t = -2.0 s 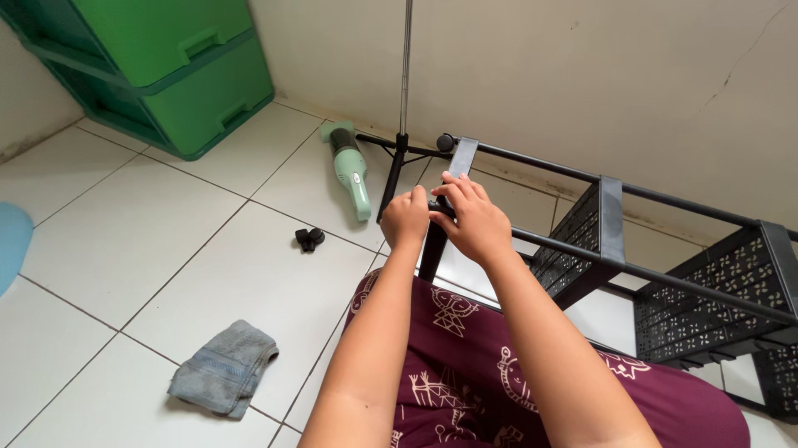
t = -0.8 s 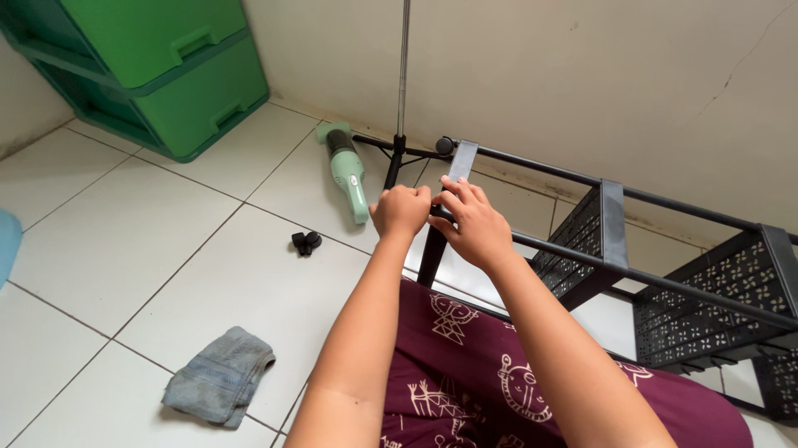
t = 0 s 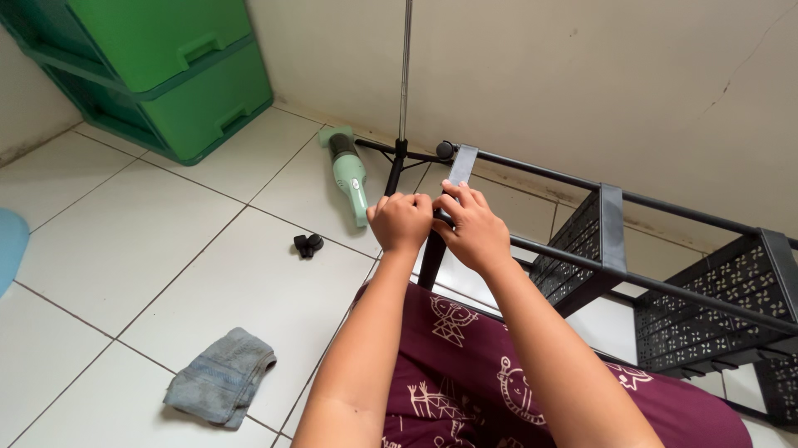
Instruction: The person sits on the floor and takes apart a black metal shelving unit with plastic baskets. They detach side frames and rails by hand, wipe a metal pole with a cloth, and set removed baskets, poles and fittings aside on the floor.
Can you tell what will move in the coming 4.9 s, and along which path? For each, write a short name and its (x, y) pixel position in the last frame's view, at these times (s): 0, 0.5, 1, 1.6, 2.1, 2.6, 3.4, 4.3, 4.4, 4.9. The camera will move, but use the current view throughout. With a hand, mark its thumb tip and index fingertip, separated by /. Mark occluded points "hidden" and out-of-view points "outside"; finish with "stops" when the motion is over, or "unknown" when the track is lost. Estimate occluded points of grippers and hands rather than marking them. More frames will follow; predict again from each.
black caster wheel: hidden hidden hidden hidden (392, 201) (310, 232) (286, 261) (292, 266) stops
left hand: (416, 196)/(419, 205) (422, 198)/(419, 212) (416, 195)/(419, 205) (422, 195)/(426, 209) (376, 186)/(385, 198) (307, 218)/(317, 224) (293, 262)/(282, 268) (326, 255)/(321, 252) (329, 251)/(326, 247) (375, 213)/(369, 202)
right hand: (432, 223)/(437, 208) (432, 222)/(439, 209) (434, 223)/(439, 207) (430, 220)/(441, 211) (394, 206)/(407, 204) (326, 250)/(322, 221) (325, 276)/(313, 239) (320, 262)/(319, 233) (322, 262)/(323, 231) (372, 215)/(367, 180)

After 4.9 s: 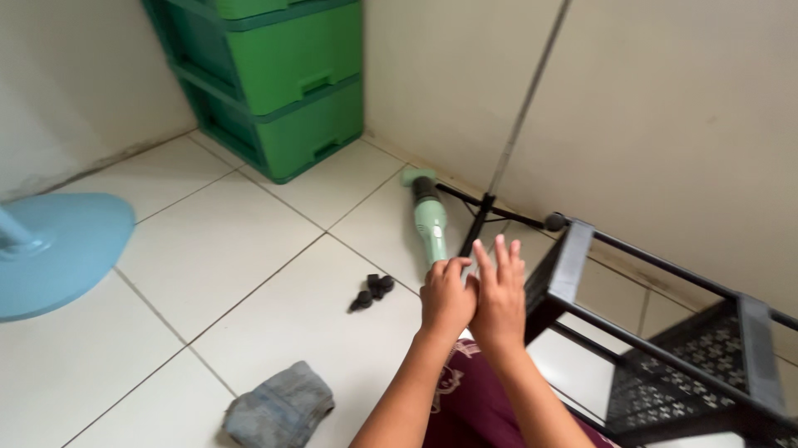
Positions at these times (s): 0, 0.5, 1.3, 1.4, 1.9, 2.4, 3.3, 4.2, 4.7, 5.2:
left hand: (472, 276)/(466, 263) (548, 262)/(542, 246) (555, 225)/(537, 230) (557, 225)/(543, 239) (557, 221)/(548, 243) (555, 221)/(544, 244) (552, 217)/(542, 239) (548, 215)/(542, 239) stops
right hand: (473, 280)/(479, 246) (546, 282)/(555, 282) (565, 243)/(568, 236) (564, 242)/(568, 237) (568, 236)/(569, 235) (563, 240)/(565, 236) (565, 237)/(566, 236) (567, 237)/(564, 237) (586, 237)/(582, 249) (587, 238)/(582, 249)

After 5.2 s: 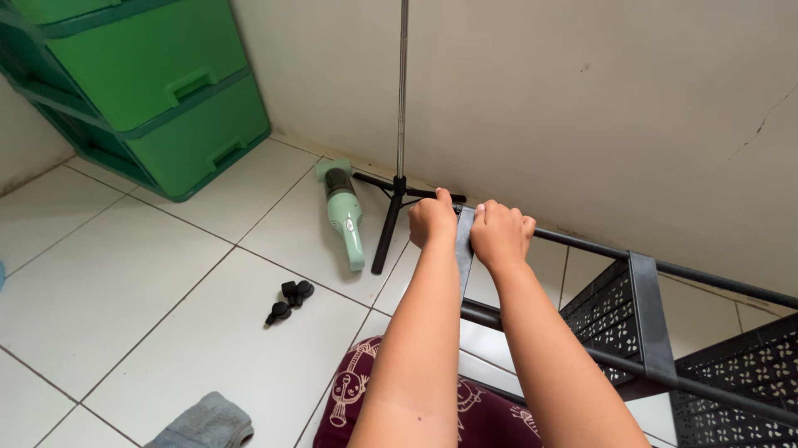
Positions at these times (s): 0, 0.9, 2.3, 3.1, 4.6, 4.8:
left hand: (438, 188)/(442, 213) (438, 187)/(444, 212) (437, 195)/(442, 214) (428, 175)/(433, 205) (267, 294)/(278, 300) (276, 300)/(271, 308)
right hand: (482, 207)/(482, 219) (483, 208)/(483, 219) (483, 208)/(484, 221) (483, 210)/(483, 223) (315, 318)/(309, 280) (312, 325)/(302, 288)

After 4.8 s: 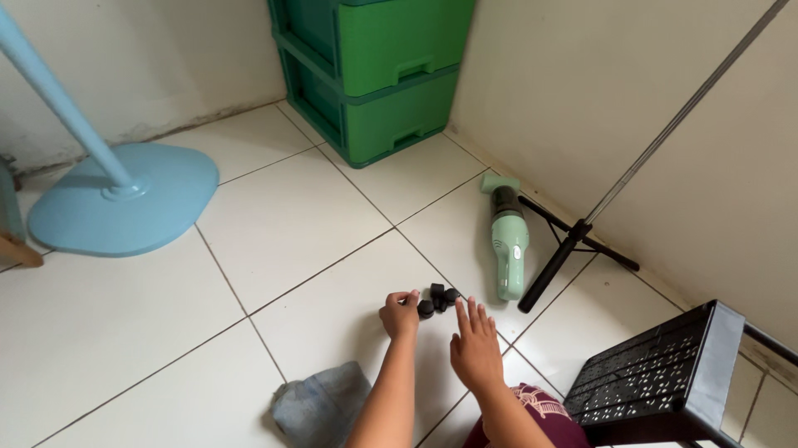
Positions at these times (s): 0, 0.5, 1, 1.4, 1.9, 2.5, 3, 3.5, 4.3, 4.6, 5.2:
black perforated plastic basket: (655, 377) (655, 377) (655, 377) (655, 377) (683, 330) (678, 308) (683, 303) stops
left hand: (415, 293)/(406, 298) (415, 305)/(405, 293) (483, 322)/(484, 310) (582, 327)/(579, 318) (719, 369)/(684, 330) (705, 335)/(668, 302) (707, 331)/(671, 301) (705, 330)/(671, 301) (697, 327)/(669, 302) stops
right hand: (456, 337)/(460, 299) (457, 336)/(459, 300) (487, 333)/(495, 301) (580, 345)/(593, 309) (701, 427)/(724, 404) (690, 392)/(693, 393) (691, 387)/(696, 382) (689, 383)/(695, 382) (680, 380)/(697, 378) stops

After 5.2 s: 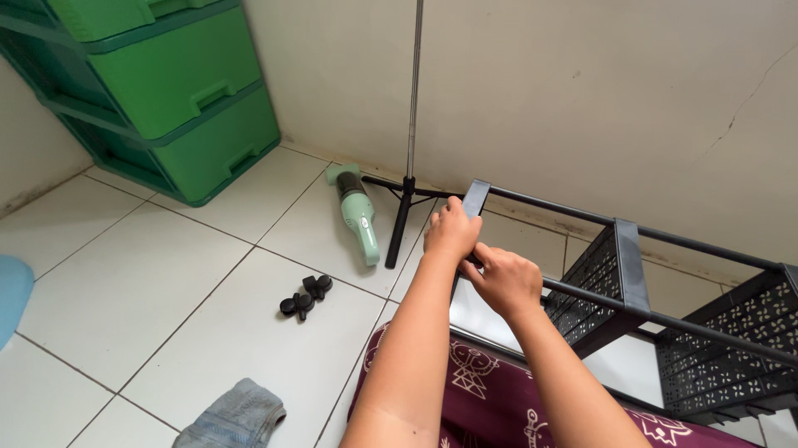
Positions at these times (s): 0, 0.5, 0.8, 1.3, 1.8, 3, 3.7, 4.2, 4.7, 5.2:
black perforated plastic basket: (475, 205) (475, 205) (475, 204) (476, 207) (477, 207) (447, 251) stops
left hand: (475, 220)/(456, 210) (476, 219)/(457, 206) (479, 219)/(456, 207) (480, 222)/(458, 205) (480, 223)/(458, 201) (463, 194)/(442, 197) (460, 194)/(440, 200) stops
right hand: (459, 262)/(475, 258) (457, 261)/(482, 263) (464, 263)/(477, 261) (459, 264)/(467, 262) (457, 265)/(467, 261) (469, 213)/(469, 206) (465, 204)/(468, 206) (462, 200)/(464, 200) stops

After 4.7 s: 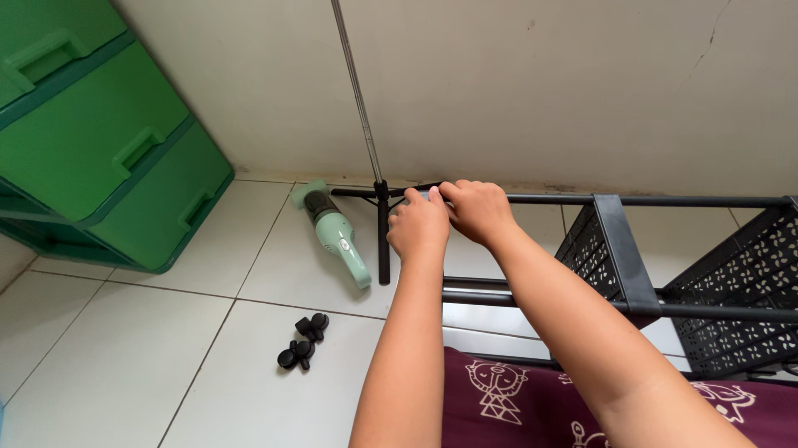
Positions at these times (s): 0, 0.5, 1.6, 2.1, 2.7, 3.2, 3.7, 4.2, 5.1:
black perforated plastic basket: (443, 261) (441, 263) (441, 268) (441, 268) (441, 269) (441, 269) (442, 269) (440, 275) (430, 286)
left hand: (434, 190)/(413, 203) (434, 191)/(413, 203) (427, 191)/(410, 204) (422, 192)/(411, 204) (424, 192)/(413, 202) (441, 183)/(414, 204) (437, 183)/(421, 201) (433, 187)/(421, 200) (424, 227)/(412, 235)
right hand: (440, 196)/(448, 197) (439, 201)/(444, 194) (445, 206)/(434, 190) (444, 204)/(431, 191) (441, 202)/(431, 191) (446, 198)/(448, 190) (449, 200)/(447, 191) (455, 249)/(450, 221) (429, 300)/(438, 290)

